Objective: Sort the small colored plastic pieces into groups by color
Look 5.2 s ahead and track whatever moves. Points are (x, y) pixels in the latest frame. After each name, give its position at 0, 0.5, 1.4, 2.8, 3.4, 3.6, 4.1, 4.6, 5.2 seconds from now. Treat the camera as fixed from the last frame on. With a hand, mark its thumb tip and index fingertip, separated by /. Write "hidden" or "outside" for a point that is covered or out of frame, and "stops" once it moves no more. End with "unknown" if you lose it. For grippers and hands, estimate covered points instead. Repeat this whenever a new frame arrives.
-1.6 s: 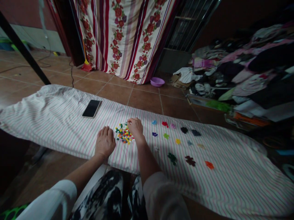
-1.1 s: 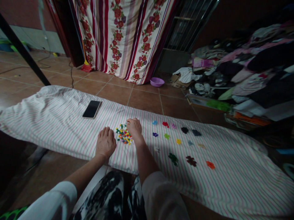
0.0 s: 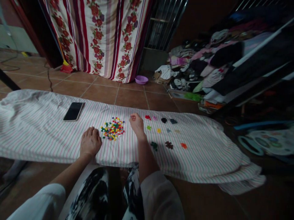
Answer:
small beige plastic piece: (131, 116) (167, 124) (171, 132) hidden hidden hidden hidden hidden hidden
left hand: (98, 136)/(99, 131) (98, 136)/(98, 133) (99, 136)/(99, 133) (98, 136)/(98, 132) (102, 140)/(97, 131) (103, 145)/(99, 135) (107, 153)/(102, 141) (97, 155)/(99, 144) (100, 155)/(100, 144)
right hand: (132, 119)/(130, 117) (169, 128)/(166, 125) (175, 134)/(171, 132) (152, 137)/(148, 134) (127, 149)/(123, 147) (127, 148)/(122, 147) (127, 148)/(121, 146) (120, 147)/(117, 144) (115, 141)/(112, 137)

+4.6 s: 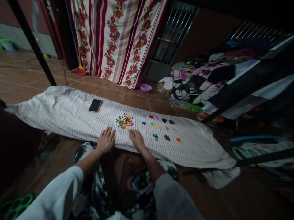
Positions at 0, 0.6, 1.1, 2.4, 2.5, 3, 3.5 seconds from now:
small beige plastic piece: hidden hidden hidden (127, 128) (127, 128) (129, 131) (141, 133)
left hand: (115, 137)/(115, 131) (116, 138)/(116, 131) (118, 136)/(116, 131) (120, 132)/(118, 129) stops
right hand: (131, 134)/(128, 132) (127, 130)/(124, 127) (126, 129)/(125, 127) (129, 129)/(127, 128) (129, 129)/(128, 128) (131, 132)/(130, 130) (143, 134)/(143, 133)

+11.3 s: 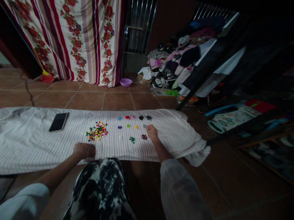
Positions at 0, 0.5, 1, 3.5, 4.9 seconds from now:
small beige plastic piece: hidden hidden hidden (110, 131) (151, 119)
left hand: (92, 154)/(91, 153) (92, 154)/(89, 151) (97, 154)/(91, 145) unknown
right hand: (149, 129)/(146, 127) (139, 128)/(136, 127) (103, 138)/(100, 137) (112, 134)/(109, 132) (152, 119)/(151, 117)

